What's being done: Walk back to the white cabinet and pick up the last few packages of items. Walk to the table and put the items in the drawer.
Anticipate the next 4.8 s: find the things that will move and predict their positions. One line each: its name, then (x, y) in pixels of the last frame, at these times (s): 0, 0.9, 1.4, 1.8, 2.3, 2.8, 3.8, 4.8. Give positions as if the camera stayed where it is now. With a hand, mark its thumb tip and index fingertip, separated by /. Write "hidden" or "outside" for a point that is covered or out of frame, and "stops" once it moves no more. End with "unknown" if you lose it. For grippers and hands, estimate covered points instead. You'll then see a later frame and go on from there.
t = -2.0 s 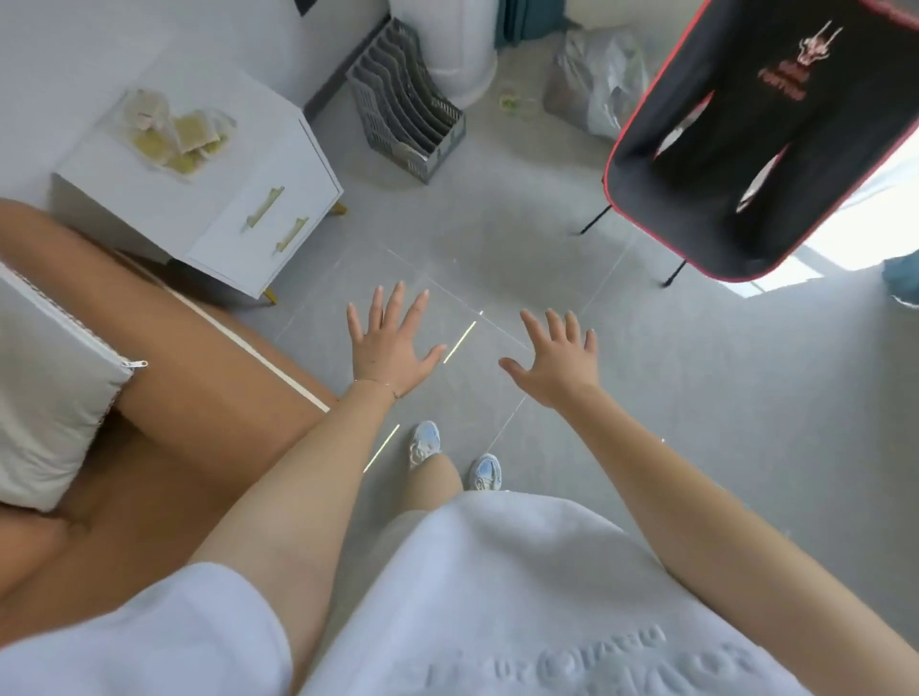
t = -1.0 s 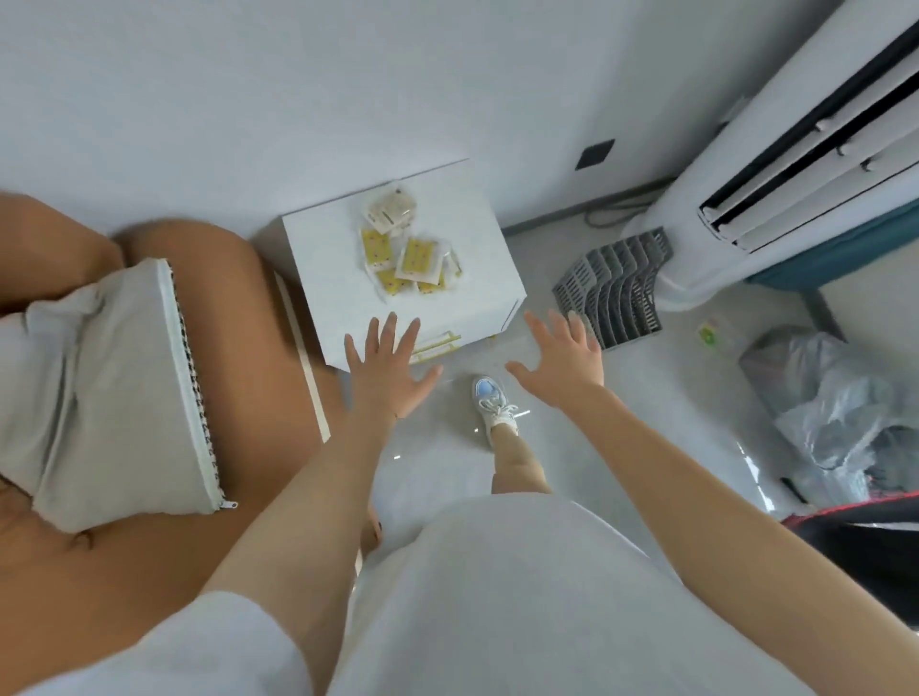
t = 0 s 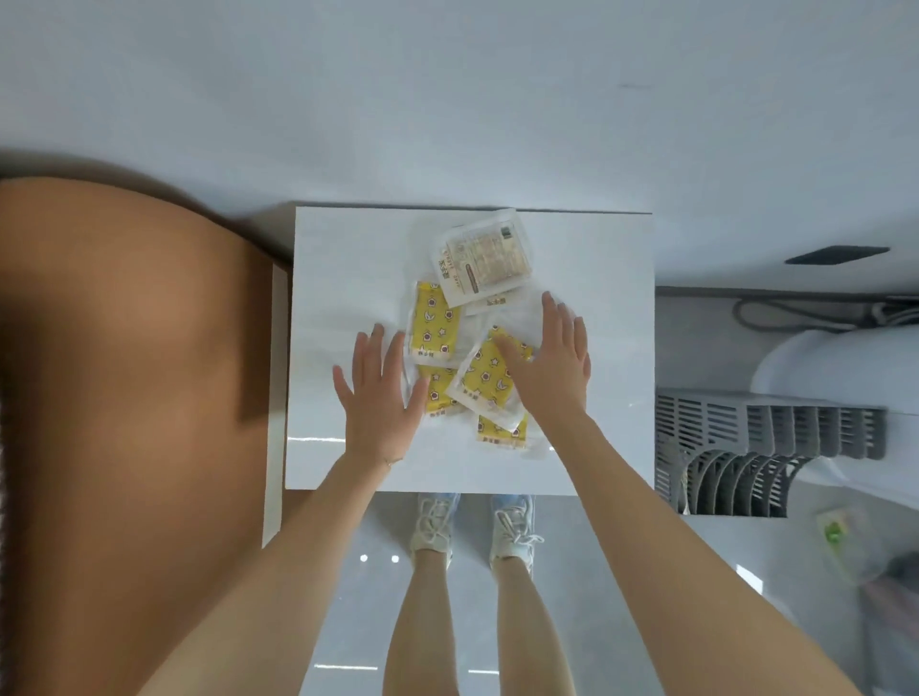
bunch of yellow snack packets, patterned side on top: (435, 324) (442, 323) (428, 319) (395, 331) (403, 358) (389, 413) outside outside
bunch of snack packets, beige label side on top: (482, 260) (482, 262) (521, 272) (534, 318) (521, 356) (504, 386) outside outside
left hand: (428, 371)/(400, 332) (435, 345)/(419, 346) (407, 342)/(390, 334) (371, 345)/(351, 333) (387, 348)/(361, 347) (382, 418)/(361, 414) outside outside
right hand: (502, 332)/(551, 291) (486, 283)/(520, 273) (519, 304)/(533, 288) (553, 345)/(553, 321) (548, 369)/(549, 336) (527, 394)/(537, 359) outside outside

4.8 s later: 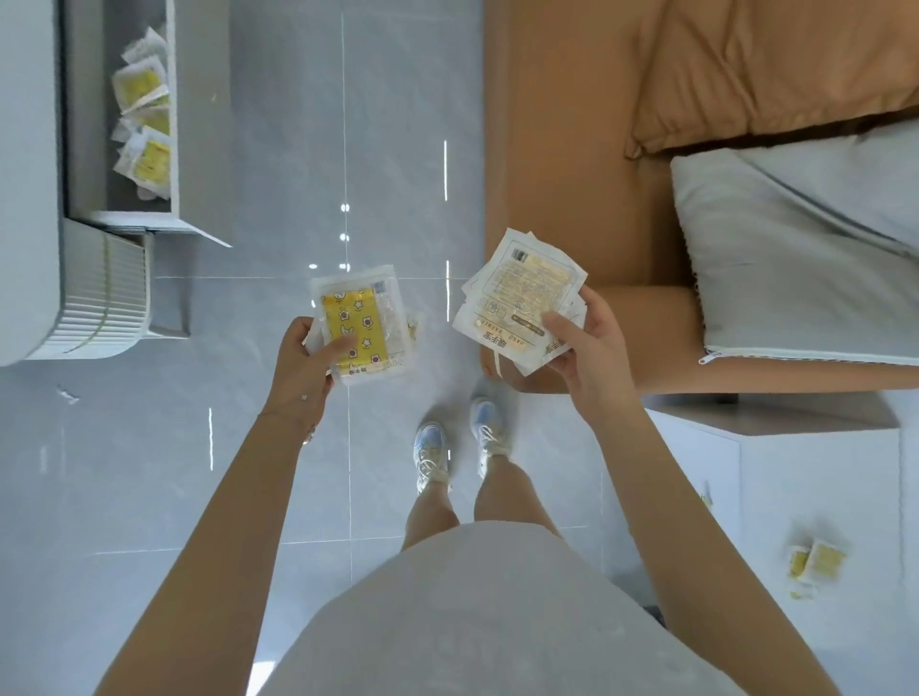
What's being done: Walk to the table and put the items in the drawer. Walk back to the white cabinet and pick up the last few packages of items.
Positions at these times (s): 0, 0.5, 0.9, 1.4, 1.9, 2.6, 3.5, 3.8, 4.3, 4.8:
bunch of yellow snack packets, patterned side on top: (362, 324) (250, 165) (145, 46) outside (47, 23) (150, 168) (157, 168) (157, 168) (157, 168) hidden
bunch of snack packets, beige label side on top: (521, 301) (417, 95) outside outside outside (120, 40) (108, 40) (108, 40) (108, 40) hidden
left hand: (356, 337)/(336, 326) (235, 164)/(214, 155) (124, 29)/(104, 20) outside outside/(10, 3) (139, 150)/(148, 174) (72, 58)/(43, 84) outside outside (153, 343)/(158, 418)
right hand: (541, 321)/(552, 285) (441, 102)/(446, 63) outside outside outside (131, 32)/(115, 28) outside outside outside (102, 318)/(39, 366)

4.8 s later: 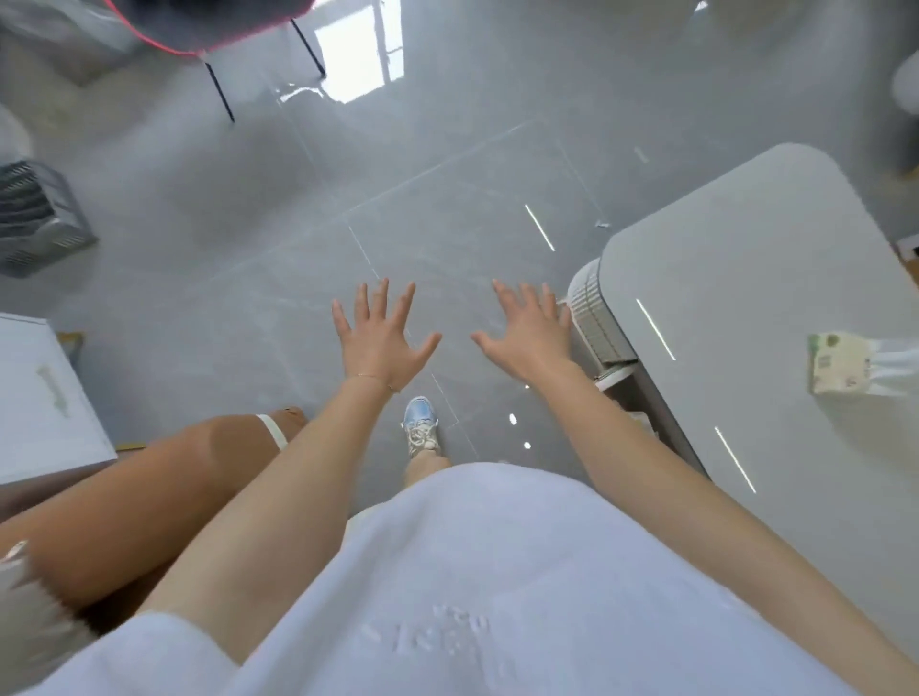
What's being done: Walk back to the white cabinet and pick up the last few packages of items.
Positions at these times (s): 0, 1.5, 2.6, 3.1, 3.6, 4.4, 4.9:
left hand: (438, 330)/(410, 280) outside outside outside outside outside outside
right hand: (476, 330)/(500, 278) outside outside outside outside outside outside

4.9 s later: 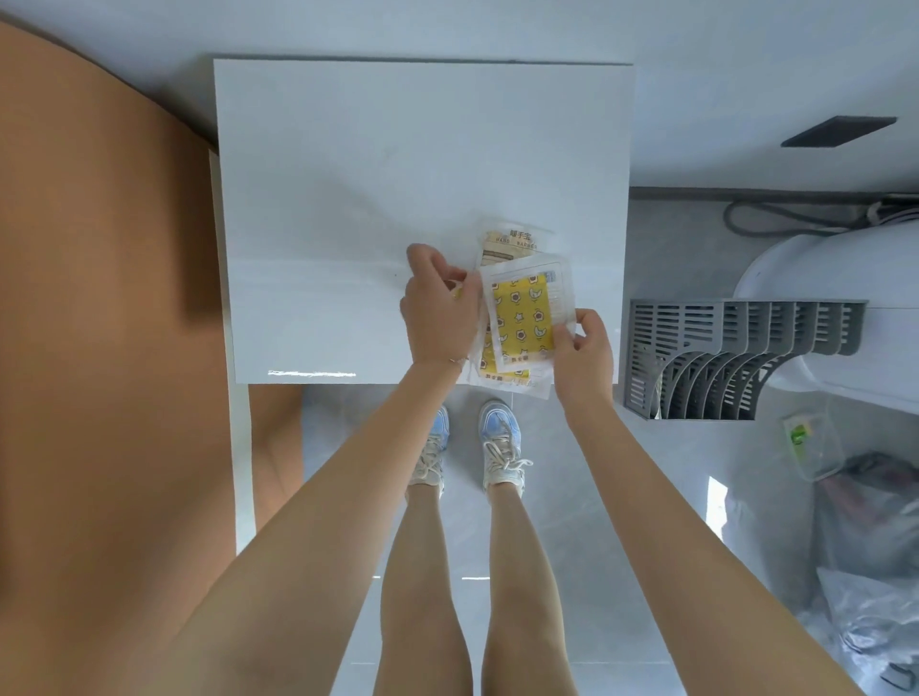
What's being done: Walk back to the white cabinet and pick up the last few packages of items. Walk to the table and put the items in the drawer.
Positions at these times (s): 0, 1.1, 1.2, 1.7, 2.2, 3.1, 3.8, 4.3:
small bunch of yellow snack packets, patterned side on top: (526, 316) (534, 329) (531, 327) (510, 336) (407, 415) outside outside outside
small bunch of snack packets, beige label side on top: (503, 254) (451, 294) (451, 298) (433, 324) (254, 493) outside outside outside
left hand: (469, 272)/(449, 267) (405, 307)/(414, 292) (425, 297)/(417, 296) (424, 321)/(403, 314) (242, 517)/(220, 497) outside outside outside
right hand: (563, 326)/(554, 319) (562, 341)/(569, 319) (541, 324)/(567, 313) (505, 345)/(532, 318) (408, 443)/(421, 392) outside outside outside

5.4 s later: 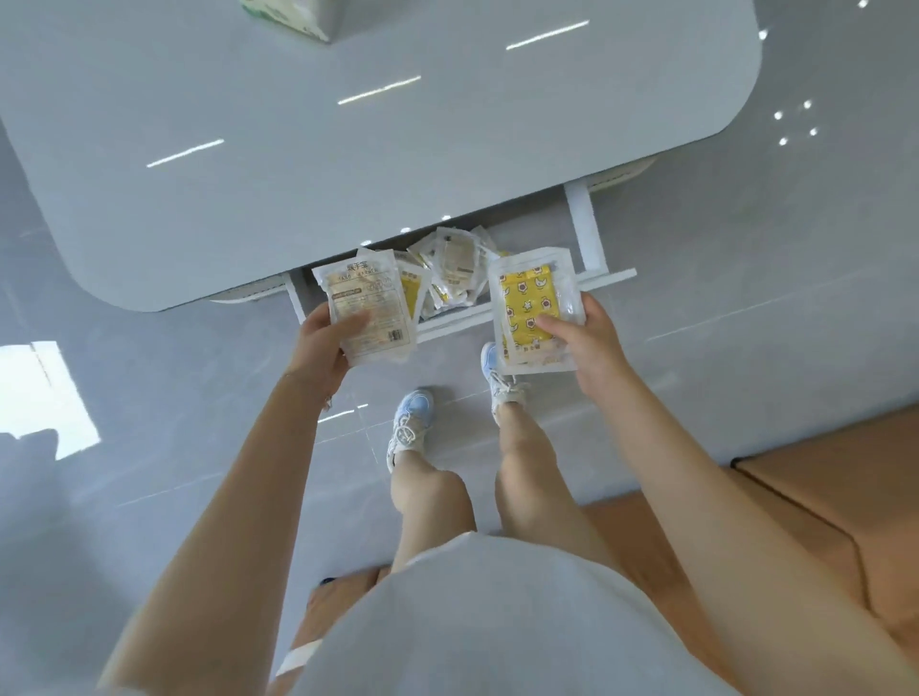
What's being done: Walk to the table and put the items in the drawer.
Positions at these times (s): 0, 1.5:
small bunch of yellow snack packets, patterned side on top: (536, 309) (488, 254)
small bunch of snack packets, beige label side on top: (369, 304) (408, 271)
left hand: (369, 319)/(369, 301) (404, 275)/(384, 269)
right hand: (532, 321)/(545, 300) (482, 274)/(498, 239)

